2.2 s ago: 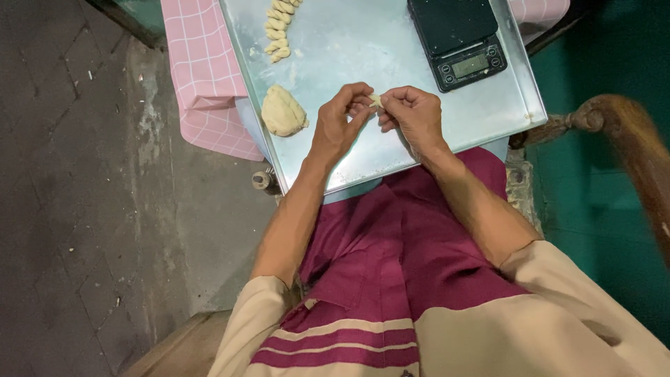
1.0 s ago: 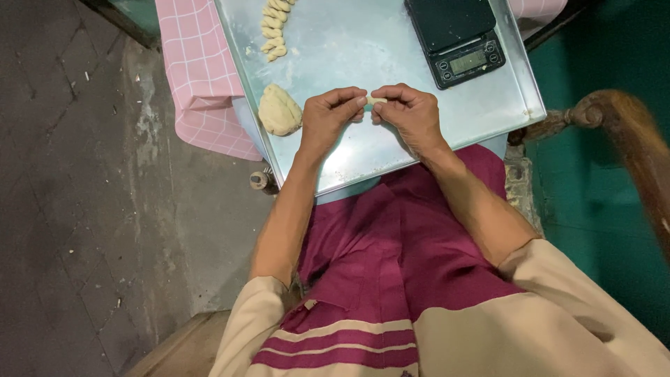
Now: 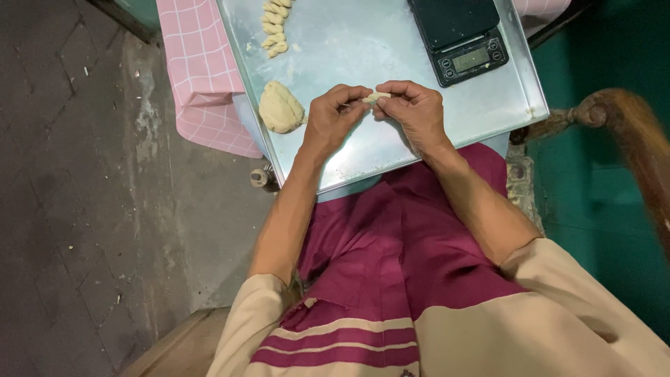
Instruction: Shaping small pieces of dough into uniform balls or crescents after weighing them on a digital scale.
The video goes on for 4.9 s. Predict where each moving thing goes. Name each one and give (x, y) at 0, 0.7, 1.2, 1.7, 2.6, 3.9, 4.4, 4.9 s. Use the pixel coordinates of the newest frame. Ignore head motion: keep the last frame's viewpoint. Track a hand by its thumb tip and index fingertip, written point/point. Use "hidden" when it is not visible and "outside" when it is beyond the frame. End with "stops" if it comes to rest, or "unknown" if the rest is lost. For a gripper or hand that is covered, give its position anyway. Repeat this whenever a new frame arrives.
left hand: (370, 106)/(370, 93) (376, 114)/(371, 94) (361, 96)/(361, 86) (362, 100)/(363, 95) (359, 107)/(360, 102) (366, 134)/(373, 133) (363, 133)/(374, 132) (239, 99)/(227, 79)
right hand: (378, 101)/(378, 87) (375, 102)/(379, 88) (372, 105)/(376, 90) (378, 110)/(375, 99) (376, 111)/(373, 96) (359, 22)/(356, 18) (350, 24)/(347, 15) (313, 104)/(312, 83)

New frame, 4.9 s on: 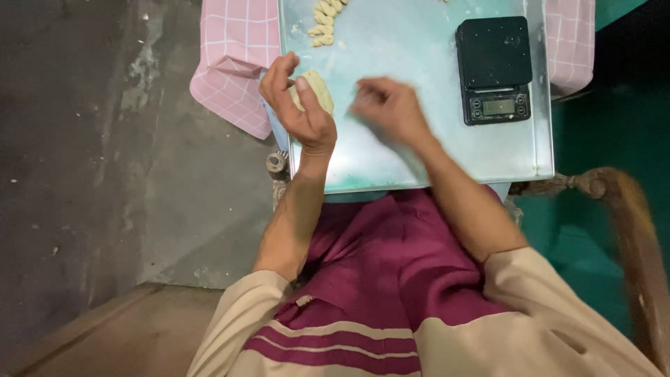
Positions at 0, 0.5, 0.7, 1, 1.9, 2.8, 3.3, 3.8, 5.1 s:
small round dough piece: hidden hidden hidden (341, 123) (517, 80) (500, 73) stops
left hand: (297, 81)/(291, 58) (311, 91)/(324, 71) (314, 94)/(336, 73) (318, 95)/(343, 79) (387, 85)/(403, 73) (384, 93)/(403, 86) (396, 150)/(393, 157) (416, 140)/(413, 146) (398, 121)/(411, 129)
right hand: (352, 107)/(356, 86) (330, 105)/(327, 101) (332, 108)/(331, 108) (338, 130)/(339, 129) (533, 82)/(530, 76) (548, 52)/(539, 56) (354, 115)/(355, 96) (322, 118)/(325, 116) (512, 56)/(530, 47)

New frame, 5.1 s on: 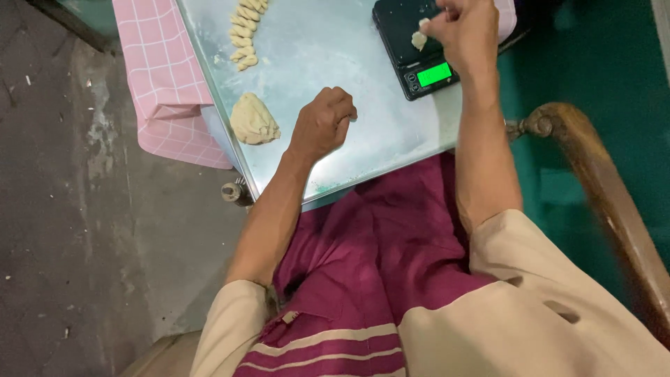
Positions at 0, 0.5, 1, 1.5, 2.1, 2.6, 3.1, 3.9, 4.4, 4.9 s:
small round dough piece: (419, 40) (403, 43) (345, 84) (353, 91) (343, 87) (345, 89) (350, 85) (343, 90) stops
left hand: (336, 115)/(351, 119) (351, 101)/(348, 78) (343, 92)/(341, 79) (347, 94)/(345, 85) (340, 89)/(339, 81) (337, 92)/(345, 94) (344, 92)/(344, 84) (251, 118)/(252, 106) (340, 87)/(337, 79) (335, 86)/(346, 94)
right hand: (423, 22)/(436, 10) (397, 51)/(408, 45) (347, 84)/(352, 83) (355, 86)/(354, 87) (344, 88)/(343, 83) (340, 94)/(344, 82) (343, 90)/(347, 83) (345, 90)/(344, 83) (351, 88)/(353, 83) (337, 92)/(340, 82)

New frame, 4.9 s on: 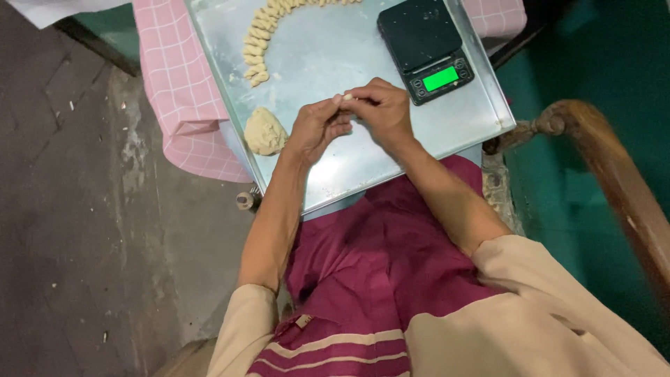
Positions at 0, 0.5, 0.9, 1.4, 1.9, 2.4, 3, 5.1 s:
left hand: (341, 96)/(352, 102) (344, 104)/(343, 94) (337, 93)/(352, 114) (361, 125)/(367, 118) (319, 175)/(296, 83) (313, 105)/(339, 77) (348, 133)/(352, 104) (384, 63)/(342, 38)
right hand: (342, 101)/(345, 92) (347, 102)/(347, 92) (345, 104)/(345, 97) (353, 93)/(340, 57) (331, 139)/(344, 54) (335, 87)/(342, 28) outside (488, 77)/(493, 69)

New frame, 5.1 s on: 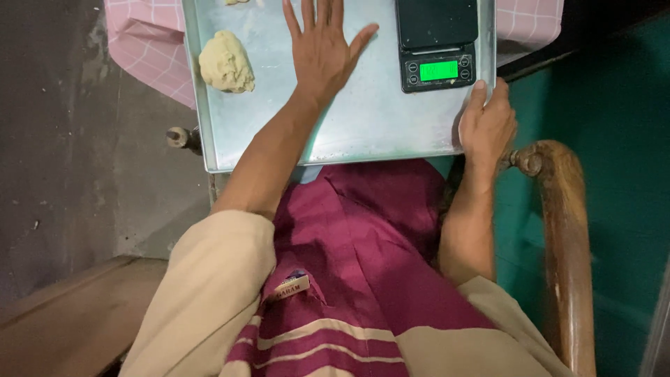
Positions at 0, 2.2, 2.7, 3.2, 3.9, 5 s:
right hand: (483, 84)/(494, 78) (477, 87)/(482, 87) (476, 86)/(481, 87) (478, 79)/(485, 80) (462, 95)/(469, 99) (475, 87)/(483, 95)

